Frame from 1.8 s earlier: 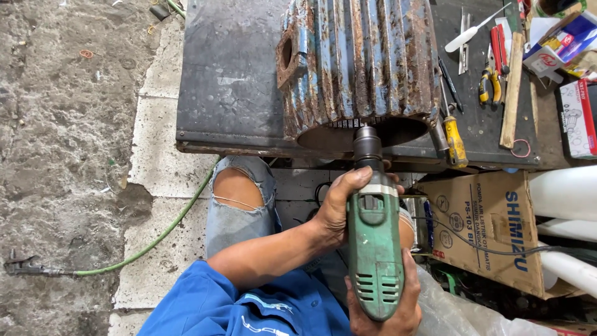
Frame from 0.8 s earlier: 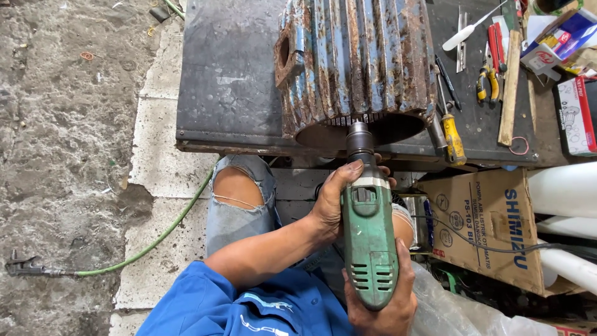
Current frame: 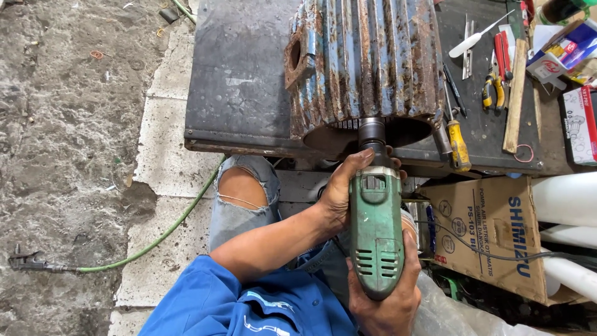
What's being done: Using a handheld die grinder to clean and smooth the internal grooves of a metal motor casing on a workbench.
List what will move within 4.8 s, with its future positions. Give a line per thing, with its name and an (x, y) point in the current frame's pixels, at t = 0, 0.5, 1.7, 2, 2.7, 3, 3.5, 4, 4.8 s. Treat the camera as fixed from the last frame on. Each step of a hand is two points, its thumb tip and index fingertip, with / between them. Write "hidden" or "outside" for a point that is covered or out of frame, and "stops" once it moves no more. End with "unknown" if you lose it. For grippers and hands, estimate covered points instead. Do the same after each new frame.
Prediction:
green electric drill grinder: (375, 217) (371, 221) (361, 221) (361, 218) (361, 212) (363, 210) (368, 208) (371, 207) (376, 213)
left hand: (371, 152)/(390, 157) (366, 159)/(381, 161) (352, 167)/(366, 158) (351, 162)/(364, 153) (350, 157)/(364, 145) (350, 155)/(367, 144) (354, 152)/(368, 143) (358, 153)/(369, 143) (363, 158)/(369, 150)
right hand: (348, 265)/(412, 233) (345, 272)/(406, 239) (342, 276)/(396, 238) (343, 273)/(396, 233) (348, 265)/(398, 227) (349, 265)/(399, 223) (354, 265)/(405, 221) (363, 266)/(406, 220) (363, 269)/(409, 225)

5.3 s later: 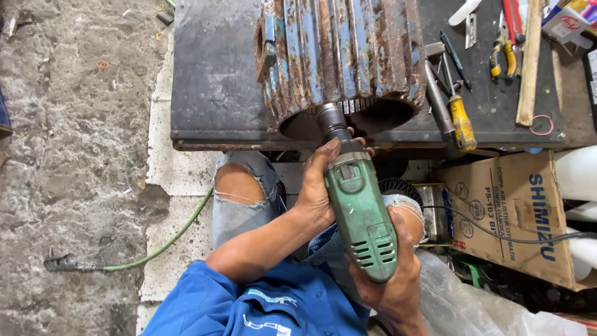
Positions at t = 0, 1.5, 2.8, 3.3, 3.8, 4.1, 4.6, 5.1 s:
green electric drill grinder: (357, 201) (354, 207) (362, 224) (355, 204) (356, 198) (356, 197) (354, 200) (352, 200)
left hand: (337, 144)/(348, 133) (330, 152)/(347, 137) (335, 167)/(361, 157) (328, 148)/(347, 134) (329, 142)/(351, 127) stops
right hand: (349, 260)/(396, 209) (351, 267)/(394, 217) (360, 287)/(405, 235) (353, 267)/(396, 215) (359, 263)/(398, 209) (355, 261)/(396, 207) (360, 261)/(395, 209) (351, 263)/(394, 210)

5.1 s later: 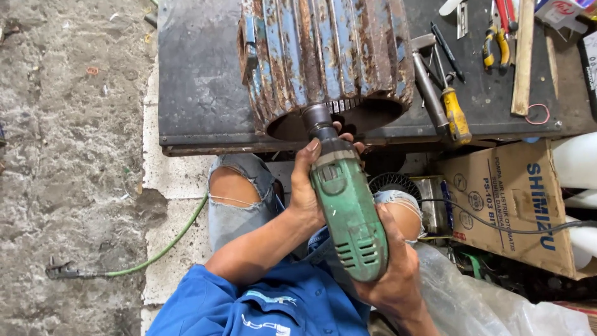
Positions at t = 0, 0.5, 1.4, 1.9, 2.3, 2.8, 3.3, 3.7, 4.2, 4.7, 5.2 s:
green electric drill grinder: (343, 201) (338, 210) (342, 212) (344, 209) (341, 211) (343, 205) (343, 203) (346, 205) (342, 219) (339, 224) (341, 213)
left hand: (317, 144)/(337, 127) (311, 156)/(330, 134) (312, 157)/(332, 133) (316, 155)/(334, 133) (312, 158)/(336, 133) (316, 151)/(338, 132) (313, 150)/(334, 127) (320, 149)/(341, 133) (316, 163)/(335, 141) (316, 169)/(335, 146) (315, 157)/(334, 137)
right hand: (345, 263)/(386, 209) (337, 271)/(381, 220) (348, 271)/(385, 220) (344, 269)/(387, 215) (354, 269)/(384, 220) (352, 269)/(385, 214) (344, 268)/(387, 211) (345, 272)/(388, 216) (348, 279)/(384, 230) (347, 279)/(383, 234) (351, 270)/(384, 221)

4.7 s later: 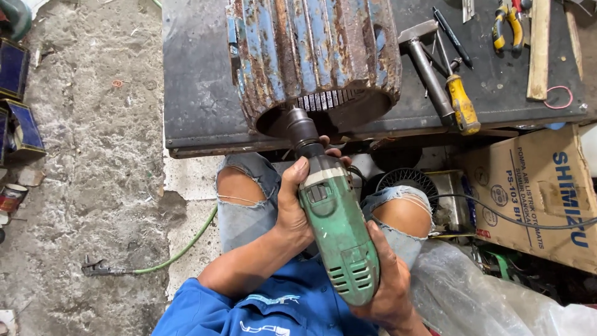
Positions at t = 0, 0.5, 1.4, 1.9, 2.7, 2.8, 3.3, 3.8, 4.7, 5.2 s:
green electric drill grinder: (332, 218) (333, 208) (336, 181) (338, 204) (337, 199) (336, 193) (337, 186) (336, 185) (344, 199) (348, 211)
left hand: (303, 164)/(325, 140) (303, 152)/(324, 131) (303, 123)/(325, 110) (307, 150)/(329, 131) (303, 144)/(327, 124) (307, 137)/(327, 123) (305, 128)/(326, 116) (302, 130)/(324, 116) (314, 143)/(334, 131) (324, 153)/(346, 143)
right hand: (345, 275)/(379, 229) (348, 266)/(379, 216) (342, 242)/(380, 181) (350, 267)/(385, 212) (341, 259)/(382, 204) (336, 254)/(381, 200) (344, 251)/(380, 192) (341, 249)/(381, 192) (349, 264)/(386, 207) (347, 275)/(392, 222)

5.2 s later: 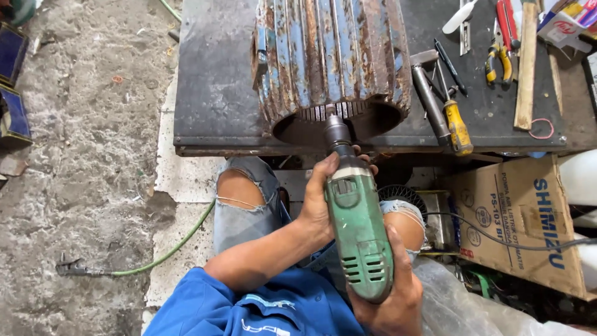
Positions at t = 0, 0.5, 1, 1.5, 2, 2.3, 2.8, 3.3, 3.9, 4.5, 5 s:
green electric drill grinder: (354, 217) (353, 219) (358, 225) (337, 223) (344, 216) (351, 211) (339, 203) (342, 189) (345, 183) (339, 183) (340, 195)
left hand: (337, 159)/(357, 151) (334, 161)/(358, 152) (341, 164)/(369, 162) (319, 165)/(345, 155) (327, 158)/(351, 152) (337, 151)/(360, 147) (322, 141)/(348, 139) (318, 130)/(347, 127) (323, 123)/(356, 125) (316, 122)/(348, 123) (317, 132)/(349, 129)
right hand: (349, 279)/(396, 229) (343, 279)/(393, 234) (347, 284)/(398, 243) (332, 282)/(377, 238) (336, 279)/(385, 231) (338, 275)/(389, 227) (328, 266)/(378, 214) (336, 255)/(380, 198) (339, 249)/(382, 191) (334, 246)/(376, 189) (332, 259)/(377, 204)

